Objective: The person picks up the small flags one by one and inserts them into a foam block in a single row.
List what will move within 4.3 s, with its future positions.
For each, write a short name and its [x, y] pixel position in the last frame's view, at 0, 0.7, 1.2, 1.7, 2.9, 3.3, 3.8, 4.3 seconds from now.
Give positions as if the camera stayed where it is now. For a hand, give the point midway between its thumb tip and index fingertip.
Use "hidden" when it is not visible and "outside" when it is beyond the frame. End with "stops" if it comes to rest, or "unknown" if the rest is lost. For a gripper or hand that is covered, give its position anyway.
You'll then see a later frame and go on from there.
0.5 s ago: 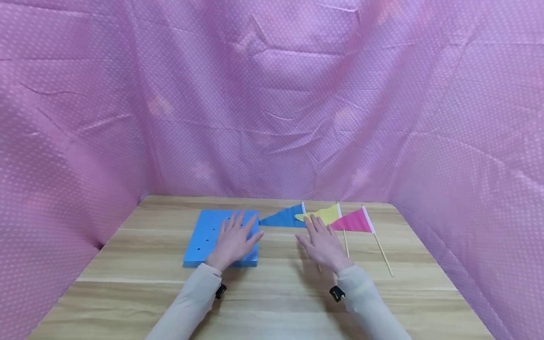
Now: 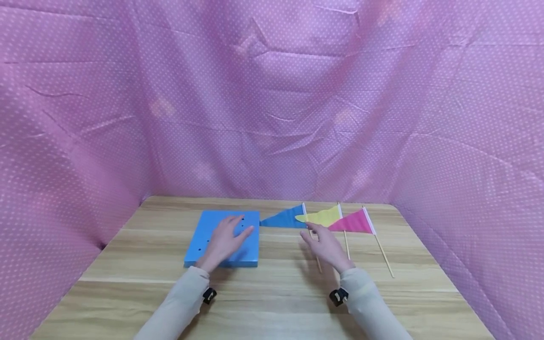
blue pennant flag on a stick: [292, 217] [292, 217] [292, 217] [292, 217] [290, 213] [293, 216] [309, 215] [304, 216]
left hand: [245, 220] [217, 226] [196, 230] [193, 239] [193, 234] [193, 240] stops
right hand: [299, 226] [308, 237] [310, 238] [308, 242] [305, 242] [307, 246] [311, 249] [312, 253]

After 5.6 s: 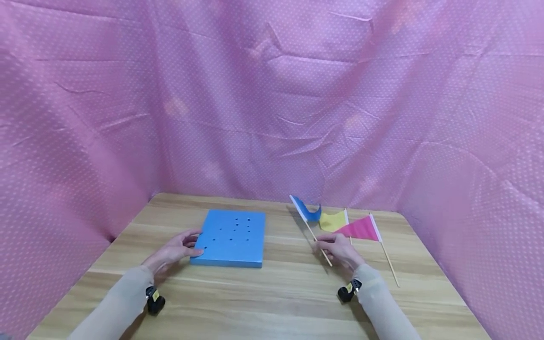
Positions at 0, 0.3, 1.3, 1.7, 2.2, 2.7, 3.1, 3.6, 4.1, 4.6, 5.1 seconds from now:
blue pennant flag on a stick: [304, 212] [297, 202] [274, 187] [267, 175] [263, 168] [249, 169] [247, 170] [242, 176] [231, 169] [231, 172] [233, 176]
right hand: [311, 243] [303, 237] [273, 226] [265, 220] [255, 215] [238, 215] [232, 217] [232, 220] [232, 222] [231, 220] [233, 218]

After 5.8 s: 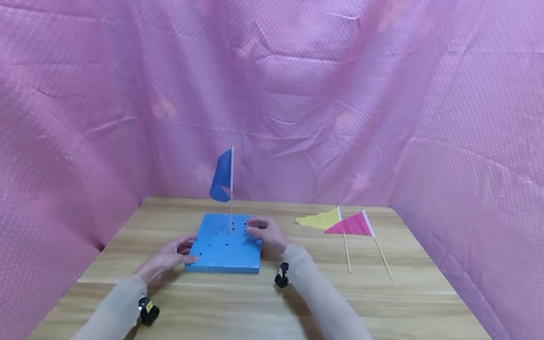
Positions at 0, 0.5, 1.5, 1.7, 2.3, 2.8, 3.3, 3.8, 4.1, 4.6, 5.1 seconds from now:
yellow pennant flag on a stick: [328, 219] [328, 219] [328, 219] [328, 219] [328, 219] [316, 226] stops
right hand: [244, 226] [271, 226] [328, 235] [337, 238] [340, 241] [341, 244] stops

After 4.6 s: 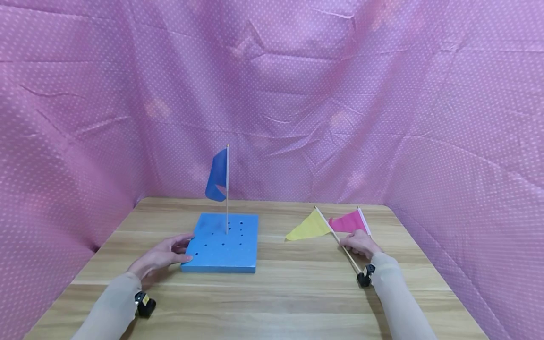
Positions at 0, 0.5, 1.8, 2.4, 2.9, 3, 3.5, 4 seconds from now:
yellow pennant flag on a stick: [315, 226] [316, 226] [307, 183] [294, 172] [279, 168] [277, 168] [262, 166] [252, 167]
right hand: [340, 246] [338, 246] [309, 222] [293, 212] [276, 214] [274, 214] [263, 214] [248, 213]

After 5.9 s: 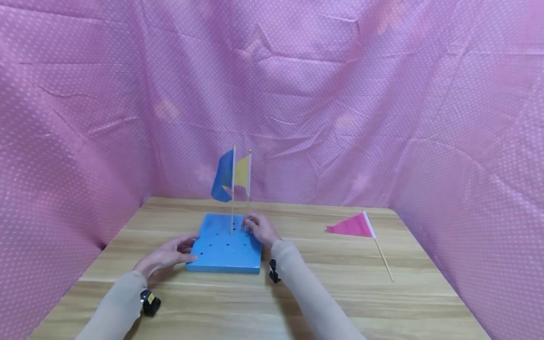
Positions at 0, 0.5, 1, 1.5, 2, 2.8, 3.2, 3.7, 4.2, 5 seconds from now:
right hand: [241, 221] [240, 220] [239, 214] [249, 221] [273, 228] [305, 224] [321, 228] [350, 236] [374, 244] [377, 255]

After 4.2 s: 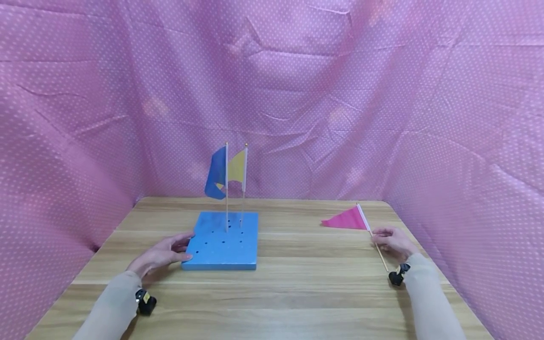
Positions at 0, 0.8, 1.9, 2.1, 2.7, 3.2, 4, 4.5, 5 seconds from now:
pink pennant flag on a stick: [354, 220] [354, 220] [340, 227] [338, 228] [342, 214] [341, 201] [320, 196] [321, 188] [320, 181]
right hand: [368, 237] [371, 248] [367, 252] [366, 252] [360, 241] [349, 234] [330, 225] [318, 227] [307, 222]

